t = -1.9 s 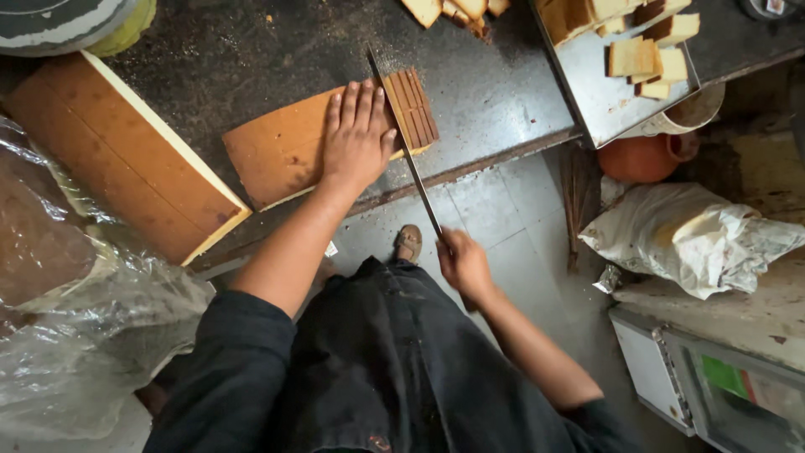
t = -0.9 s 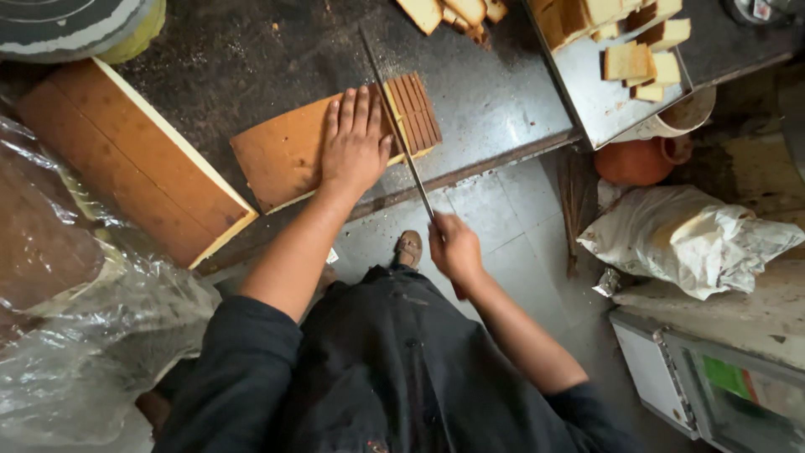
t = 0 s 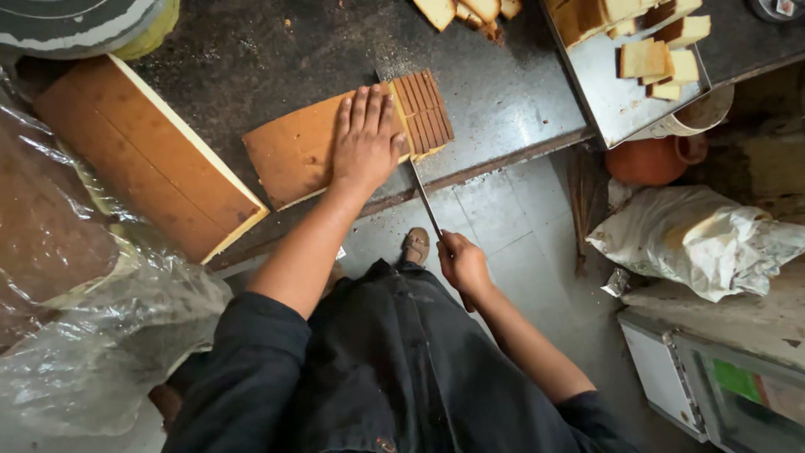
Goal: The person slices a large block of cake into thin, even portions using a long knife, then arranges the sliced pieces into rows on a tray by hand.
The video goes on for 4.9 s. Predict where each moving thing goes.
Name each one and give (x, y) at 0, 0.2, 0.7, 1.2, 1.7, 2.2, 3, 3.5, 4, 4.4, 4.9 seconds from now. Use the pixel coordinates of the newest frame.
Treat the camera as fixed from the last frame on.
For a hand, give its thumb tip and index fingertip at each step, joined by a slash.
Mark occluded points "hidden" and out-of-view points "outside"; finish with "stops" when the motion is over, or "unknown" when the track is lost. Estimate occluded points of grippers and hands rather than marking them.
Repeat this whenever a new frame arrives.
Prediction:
long knife with wooden handle: (420, 186) (416, 133) (424, 189) (421, 183) (410, 136) (401, 137) (409, 134) (402, 123) (411, 127) (434, 185) (419, 167)
brown-topped cake block: (348, 138) (353, 134) (353, 132) (358, 129) (362, 133) (361, 131) (370, 128) (372, 126) (376, 126) stops
right hand: (435, 233)/(437, 224) (432, 204)/(434, 195) (438, 240)/(440, 227) (435, 230)/(437, 221) (423, 190)/(424, 181) (422, 195)/(427, 194) (426, 195)/(432, 198) (420, 184)/(427, 185) (424, 179)/(431, 180) (452, 244)/(456, 246) (433, 224)/(438, 224)

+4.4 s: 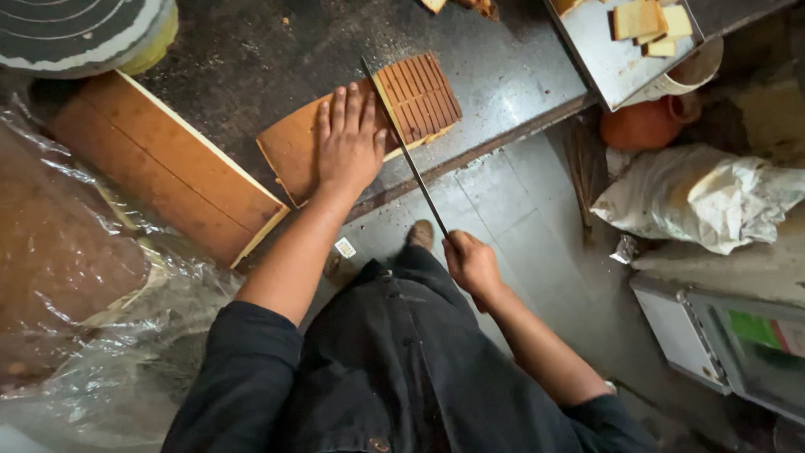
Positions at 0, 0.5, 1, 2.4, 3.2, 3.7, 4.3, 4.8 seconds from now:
long knife with wooden handle: (421, 185) (405, 168) (408, 186) (389, 127) (406, 189) (386, 135) (399, 178) (382, 127)
brown-topped cake block: (360, 127) (359, 129) (355, 128) (370, 125) (369, 128) (374, 127) (375, 124) (381, 121)
right hand: (445, 242)/(450, 244) (424, 224)/(430, 224) (431, 235)/(435, 236) (409, 184)/(415, 182) (423, 232)/(429, 228) (408, 192)/(411, 189) (417, 222)/(421, 217) (402, 182)/(410, 181)

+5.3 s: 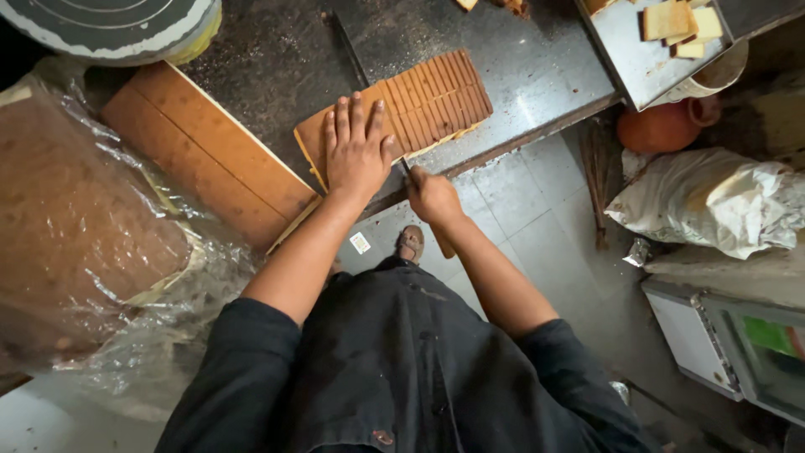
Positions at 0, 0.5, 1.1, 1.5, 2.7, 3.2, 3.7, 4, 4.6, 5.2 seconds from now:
long knife with wooden handle: (391, 136) (401, 128) (390, 138) (412, 169) (390, 131) (420, 170) (425, 140) (404, 126) (415, 173) (415, 181)
brown-topped cake block: (391, 121) (398, 112) (395, 116) (398, 110) (401, 108) (413, 105) (416, 96) (414, 91) stops
left hand: (391, 137)/(379, 101) (391, 138)/(373, 96) (391, 137)/(377, 99) (390, 135)/(372, 98) (387, 136)/(373, 99) (401, 173)/(369, 102) (381, 161)/(365, 86) (397, 125)/(369, 75) (388, 119)/(372, 80) (390, 122)/(374, 85)
right hand: (414, 190)/(420, 187) (421, 185)/(429, 186) (411, 187)/(419, 185) (435, 227)/(443, 228) (411, 186)/(421, 186) (441, 232)/(449, 234) (440, 206)/(449, 209) (418, 182)/(427, 187) (433, 235)/(442, 238) (431, 233)/(439, 233)

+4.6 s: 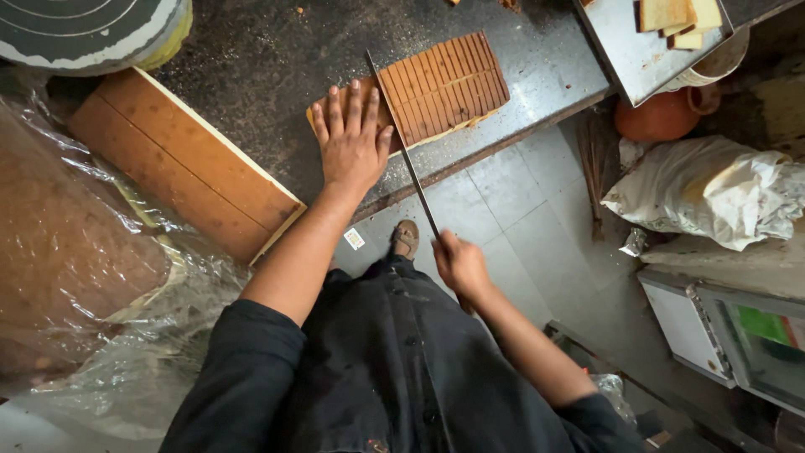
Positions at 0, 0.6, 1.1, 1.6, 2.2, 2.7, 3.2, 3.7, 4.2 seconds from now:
long knife with wooden handle: (415, 180) (415, 187) (405, 143) (404, 159) (401, 144) (400, 164) (390, 125) (384, 127) (400, 144)
brown-topped cake block: (409, 99) (412, 97) (420, 93) (423, 99) (422, 99) (421, 104) (426, 95) (429, 93) (436, 92)
right hand: (434, 241)/(443, 244) (431, 239)/(439, 239) (427, 213)/(435, 215) (416, 203)/(426, 206) (420, 214)/(430, 216) (413, 208)/(421, 203) (410, 181)/(420, 185) (410, 188)/(419, 190) (416, 195)/(423, 196)

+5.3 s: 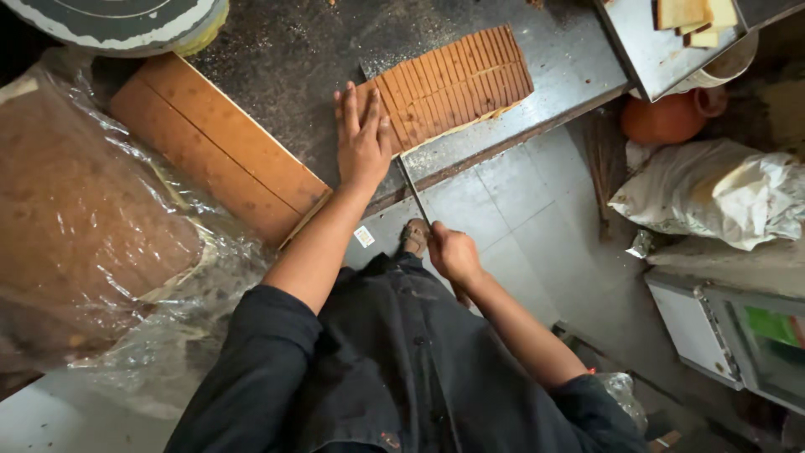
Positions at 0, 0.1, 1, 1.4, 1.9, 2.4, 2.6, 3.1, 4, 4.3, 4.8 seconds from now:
long knife with wooden handle: (413, 189) (410, 170) (392, 145) (397, 129) (398, 157) (398, 143) (384, 125) (395, 128) outside outside outside
brown-topped cake block: (435, 92) (435, 89) (441, 91) (447, 86) (444, 83) (446, 79) (446, 82) (452, 85) outside stops
left hand: (383, 118)/(375, 88) (384, 120)/(372, 89) (384, 119)/(375, 90) (378, 116)/(370, 89) (377, 116)/(367, 89) (380, 117)/(363, 88) (373, 115)/(358, 87) (381, 114)/(366, 87) (497, 146)/(481, 106) (650, 108)/(666, 72) (759, 24)/(752, 16)
right hand: (427, 228)/(434, 226) (428, 225)/(436, 226) (405, 193)/(415, 192) (411, 187)/(420, 190) (414, 215)/(425, 217) (423, 218)/(431, 220) (403, 186)/(411, 186) (404, 194)/(412, 192) (575, 90)/(574, 81) (627, 74)/(641, 52) outside

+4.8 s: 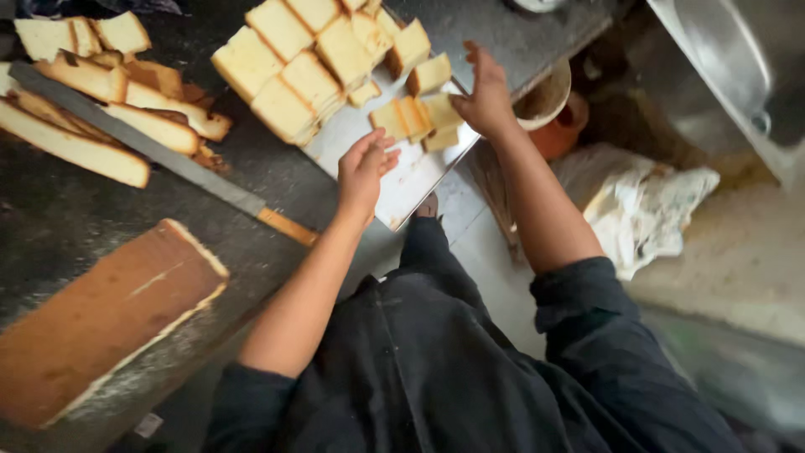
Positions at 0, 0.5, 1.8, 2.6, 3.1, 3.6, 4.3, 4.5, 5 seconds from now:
small stack of pale cake slices: (430, 74) (407, 103) (397, 65) (397, 65) hidden hidden hidden hidden hidden
stack of pale yellow cake slices: (441, 113) (441, 113) (432, 171) (451, 155) (404, 43) (401, 37) (398, 60) stops
stack of golden-edged cake slices: (399, 120) (399, 120) (382, 167) (395, 152) (395, 152) (395, 152) (402, 159) (414, 171) (420, 172)
left hand: (380, 148)/(384, 132) (389, 90)/(398, 91) (423, 173)/(386, 164) (407, 172)/(397, 169) (411, 81)/(392, 74) (405, 78)/(384, 77) (411, 164)/(379, 164) (417, 174)/(394, 179) (416, 184)/(400, 181)
right hand: (454, 89)/(471, 37) (421, 99)/(416, 65) (437, 187)/(419, 155) (452, 158)/(435, 129) (425, 53)/(412, 23) (413, 44)/(407, 6) (428, 180)/(413, 141) (433, 178)/(415, 150) (422, 170)/(414, 150)

